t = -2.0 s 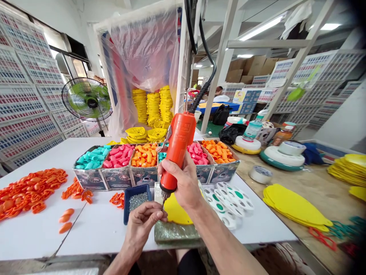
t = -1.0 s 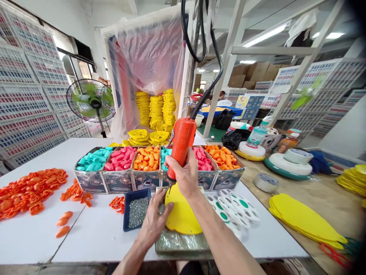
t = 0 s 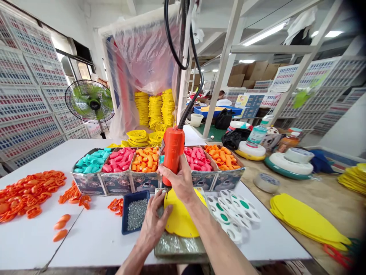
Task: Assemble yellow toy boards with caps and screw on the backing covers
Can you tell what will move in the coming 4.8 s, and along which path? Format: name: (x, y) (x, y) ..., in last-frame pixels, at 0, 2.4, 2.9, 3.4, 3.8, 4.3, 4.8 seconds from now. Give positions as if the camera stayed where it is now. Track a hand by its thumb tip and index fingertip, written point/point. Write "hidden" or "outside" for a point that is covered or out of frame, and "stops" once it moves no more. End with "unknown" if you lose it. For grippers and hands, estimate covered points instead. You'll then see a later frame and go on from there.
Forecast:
orange electric screwdriver: (172, 154) hidden (195, 124) (192, 122) (201, 124) (209, 124) (190, 123)
yellow duck-faced toy board: hidden hidden hidden hidden (137, 134) (140, 135) (126, 131)

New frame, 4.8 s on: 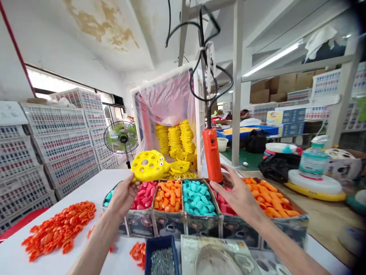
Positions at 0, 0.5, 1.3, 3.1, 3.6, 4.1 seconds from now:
orange electric screwdriver: (212, 155) (204, 157) stops
yellow duck-faced toy board: (150, 166) (155, 214) outside hidden hidden hidden
left hand: (134, 175)/(138, 175) (139, 238)/(140, 239) outside unknown
right hand: (211, 181)/(216, 164) (208, 213)/(209, 194) outside outside outside outside

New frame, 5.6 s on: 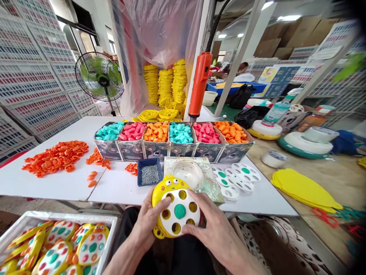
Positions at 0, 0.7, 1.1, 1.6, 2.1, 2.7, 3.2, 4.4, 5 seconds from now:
yellow duck-faced toy board: (176, 207) (173, 216) (172, 225) (171, 225) (173, 223) (173, 204) (172, 202) (177, 197) (166, 203)
white holed disc with green center: (180, 212) (175, 227) (172, 236) (171, 236) (174, 233) (168, 209) (170, 207) (177, 202) (165, 208)
left hand: (171, 197)/(166, 186) (166, 207)/(160, 189) (167, 216)/(164, 195) (164, 218)/(164, 197) (168, 210)/(162, 192) (176, 224)/(166, 186) (175, 228)/(153, 181) (178, 217)/(165, 194) (154, 213)/(154, 192)
right hand: (185, 225)/(185, 192) (189, 208)/(184, 188) (190, 224)/(184, 199) (194, 223)/(186, 202) (192, 212)/(189, 196) (186, 197)/(184, 188) (191, 198)/(187, 187) (184, 211)/(189, 187) (182, 215)/(185, 188)

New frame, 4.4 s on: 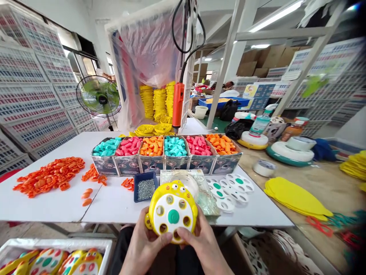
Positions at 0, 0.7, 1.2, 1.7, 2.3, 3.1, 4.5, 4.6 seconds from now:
yellow duck-faced toy board: (173, 212) (162, 219) (120, 252) (99, 261) (102, 263) (114, 274) outside outside
white holed disc with green center: (173, 217) (161, 225) (120, 266) (100, 273) (103, 274) outside outside outside
small orange crest piece: hidden hidden hidden hidden (101, 209) (105, 236) (107, 249) (106, 248)
left hand: (173, 232)/(161, 210) (150, 230)/(150, 207) (112, 242)/(118, 222) (91, 257)/(96, 238) (93, 251)/(100, 232) (111, 260)/(112, 235) outside/(110, 258) outside/(111, 257)
right hand: (179, 227)/(185, 201) (177, 230)/(181, 202) (140, 216)/(136, 208) (109, 189)/(112, 186) (100, 206)/(103, 205) (107, 237)/(105, 236) (106, 253)/(103, 256) (106, 253)/(100, 251)

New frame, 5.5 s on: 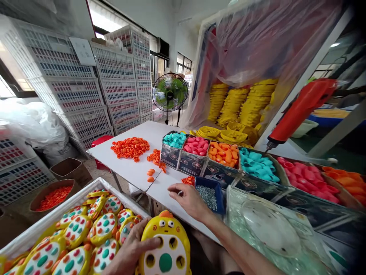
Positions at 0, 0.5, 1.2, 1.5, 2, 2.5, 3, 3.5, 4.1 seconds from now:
yellow duck-faced toy board: (165, 250) (161, 246) (156, 241) (160, 243) (166, 250) (167, 257) (162, 251) (153, 229) (147, 238)
white holed disc with green center: (165, 262) (162, 256) (157, 249) (161, 248) (168, 256) (169, 264) (163, 255) (153, 230) (144, 238)
small orange crest piece: (166, 214) (161, 210) (154, 206) (155, 206) (162, 209) (164, 214) (164, 212) (173, 205) (169, 229)
orange beak piece: hidden (161, 167) (163, 190) (162, 213) (165, 224) (167, 227) (167, 222) (168, 212) (164, 233)
right hand: (169, 193)/(165, 192) (159, 169)/(160, 169) (159, 193)/(164, 186) (157, 217)/(160, 212) (164, 226)/(163, 223) (165, 232)/(167, 217) (162, 227)/(163, 210) (167, 212)/(172, 203) (151, 182)/(146, 180)

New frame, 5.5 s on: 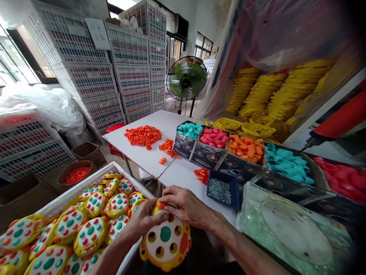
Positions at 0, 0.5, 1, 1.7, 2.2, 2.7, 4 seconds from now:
yellow duck-faced toy board: (166, 237) (165, 243) (165, 248) (166, 256) (168, 255) (169, 258) (168, 237)
white holed disc with green center: (165, 234) (165, 241) (165, 247) (165, 258) (168, 256) (168, 261) (166, 239)
orange beak piece: (184, 243) (182, 252) (184, 262) outside outside outside (177, 261)
orange oval wing piece: (161, 205) (164, 209) (164, 212) (169, 223) (172, 221) (175, 223) (177, 212)
left hand: (169, 215)/(170, 208) (170, 222)/(168, 218) unknown
right hand: (163, 208)/(154, 205) (165, 215)/(162, 211) (166, 219)/(163, 215) (170, 227)/(168, 225) (177, 232)/(168, 224) (177, 230)/(174, 227) (179, 218)/(177, 212)

